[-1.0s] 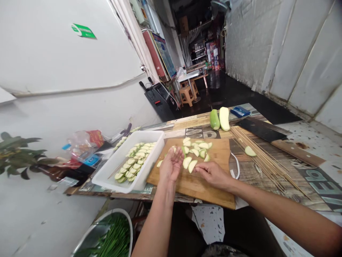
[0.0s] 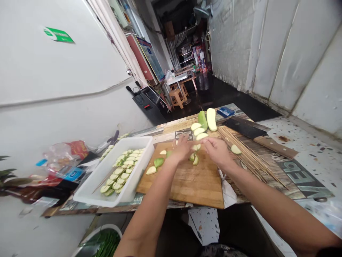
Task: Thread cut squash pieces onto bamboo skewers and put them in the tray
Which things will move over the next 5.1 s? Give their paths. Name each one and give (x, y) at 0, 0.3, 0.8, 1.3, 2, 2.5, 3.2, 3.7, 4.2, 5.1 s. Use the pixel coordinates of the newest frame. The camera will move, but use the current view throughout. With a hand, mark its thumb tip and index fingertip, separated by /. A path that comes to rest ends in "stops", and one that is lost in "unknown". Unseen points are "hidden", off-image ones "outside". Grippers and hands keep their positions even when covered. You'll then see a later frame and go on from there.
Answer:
bamboo skewer with squash slices: (202, 137) (200, 138) (181, 168) stops
pale squash slice: (196, 126) (193, 128) (170, 162) (171, 162) (171, 162) (172, 162) (173, 161) (174, 158) (173, 159) (173, 161)
left hand: (194, 150)/(196, 145) (198, 152)/(198, 149) (159, 155)/(159, 153) (158, 155)/(158, 153) (158, 154)/(158, 152) (159, 154)/(159, 153) (164, 154)/(165, 153) stops
right hand: (204, 141)/(200, 144) (203, 142)/(200, 149) (186, 171)/(185, 178) (187, 171)/(191, 179) (187, 171)/(190, 180) (188, 172)/(189, 180) (188, 171)/(192, 179) (188, 169)/(187, 176) (188, 170)/(187, 177) (188, 171)/(189, 179)

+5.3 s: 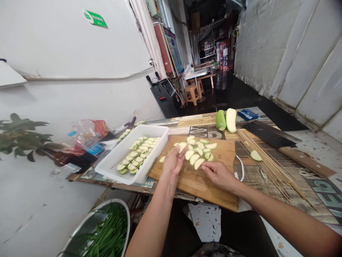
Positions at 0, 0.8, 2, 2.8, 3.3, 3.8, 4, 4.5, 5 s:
bamboo skewer with squash slices: (199, 163) (199, 164) (197, 160) (175, 140) (157, 142) (138, 144) stops
thin bamboo skewer: hidden hidden hidden hidden hidden hidden hidden (272, 156) (265, 137)
pale squash slice: (189, 155) (190, 155) (189, 151) (147, 139) hidden hidden hidden hidden hidden
pale squash slice: (182, 146) (184, 148) (185, 146) (142, 137) hidden hidden hidden hidden hidden
left hand: (180, 147)/(180, 145) (181, 148)/(182, 146) (183, 150)/(182, 146) (184, 163)/(188, 160) (186, 163)/(189, 159) (185, 163)/(187, 157) (187, 162)/(186, 157) (190, 163)/(190, 157) (213, 146)/(214, 144)
right hand: (203, 168)/(202, 175) (203, 168)/(207, 176) (203, 164)/(201, 170) (158, 147)/(161, 152) unknown

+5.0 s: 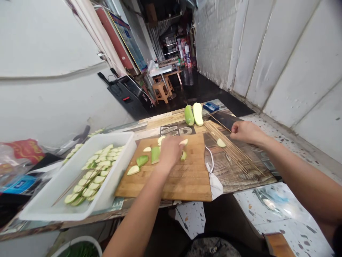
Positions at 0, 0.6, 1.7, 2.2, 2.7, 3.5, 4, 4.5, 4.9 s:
thin bamboo skewer: (224, 126) (231, 131) hidden hidden hidden (284, 139) (195, 160) (165, 170) (165, 174)
half-moon squash slice: (221, 143) (221, 143) (221, 143) (221, 143) (221, 143) (222, 142) (169, 149) (148, 157) (147, 156)
small squash scrap: hidden (188, 159) (339, 188) hidden hidden hidden hidden hidden hidden
left hand: (183, 143)/(185, 141) (189, 162)/(190, 153) (208, 170)/(205, 164) unknown
right hand: (232, 134)/(231, 133) (225, 160)/(219, 158) (333, 187)/(335, 191) (291, 172)/(289, 172) (268, 136)/(266, 138) (283, 150)/(268, 143) (198, 164)/(191, 154) (169, 168)/(166, 167) (167, 171)/(161, 168)

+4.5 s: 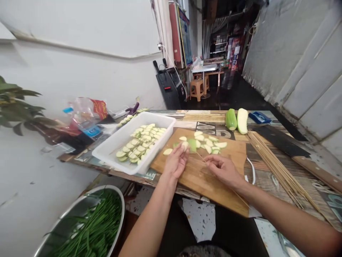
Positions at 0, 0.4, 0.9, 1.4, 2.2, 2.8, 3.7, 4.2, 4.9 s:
left hand: (184, 147)/(183, 142) (183, 145)/(182, 144) (183, 146)/(182, 144) (184, 145)/(184, 143) (187, 147)/(187, 144) (184, 146)/(184, 144) (186, 145)/(186, 144) (188, 146)/(188, 144) (190, 147)/(190, 145)

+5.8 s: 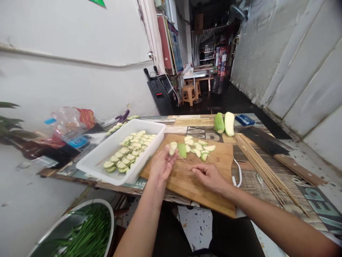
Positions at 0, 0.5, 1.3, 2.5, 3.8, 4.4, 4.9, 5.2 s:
thin bamboo skewer: (194, 168) (200, 170) (240, 146) (202, 172) (203, 172) (204, 171) (206, 170) (208, 167)
half-moon squash slice: (173, 148) (185, 151) (236, 135) (199, 168) (199, 167) (199, 167) (200, 165) (203, 161)
pale squash wedge: (210, 148) (210, 148) hidden (174, 148) (178, 147) (181, 149) (187, 151) (197, 156)
left hand: (172, 148)/(172, 147) (185, 151)/(187, 150) (215, 151)/(216, 153) (172, 151)/(172, 149) (176, 147)/(174, 146) (179, 148)/(178, 148) (187, 151)/(187, 150) (196, 154)/(197, 152)
right hand: (194, 169)/(190, 174) (197, 166)/(193, 172) (238, 143)/(231, 146) (206, 174)/(202, 179) (206, 173)/(201, 178) (207, 173)/(201, 176) (207, 171)/(203, 177) (209, 168)/(203, 172)

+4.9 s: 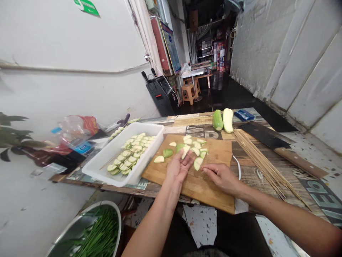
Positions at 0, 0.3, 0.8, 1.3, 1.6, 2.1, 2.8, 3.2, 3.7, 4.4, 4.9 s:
thin bamboo skewer: (204, 168) (205, 165) (220, 146) (214, 150) (201, 168) (201, 169) (201, 168) (202, 167) (202, 167) (203, 166) (205, 163)
half-moon squash slice: (198, 163) (200, 160) (218, 141) (212, 146) (198, 165) (197, 166) (198, 165) (198, 164) (199, 163) (199, 162) (201, 158)
pale squash wedge: (185, 151) (196, 155) (215, 135) (207, 140) (191, 162) (191, 162) (192, 161) (192, 160) (193, 159) (193, 157) (195, 153)
small squash slice: hidden hidden hidden (191, 150) (174, 148) (172, 147) (175, 148) (177, 145) (179, 145) (186, 146) (190, 149)
left hand: (185, 151)/(185, 150) (194, 153)/(195, 151) (196, 156)/(197, 149) (192, 152)/(191, 148) (172, 149)/(172, 148) (171, 148)/(171, 147) (174, 148)/(173, 146) (175, 144)/(175, 144) (177, 144)/(176, 143) (183, 146)/(182, 145) (189, 147)/(191, 145)
right hand: (205, 169)/(201, 175) (206, 167)/(201, 171) (223, 148)/(217, 150) (218, 153)/(212, 157) (205, 171)/(201, 176) (205, 171)/(201, 177) (205, 171)/(201, 176) (205, 170)/(201, 176) (206, 170)/(201, 175) (206, 169)/(201, 173) (208, 165)/(202, 169)

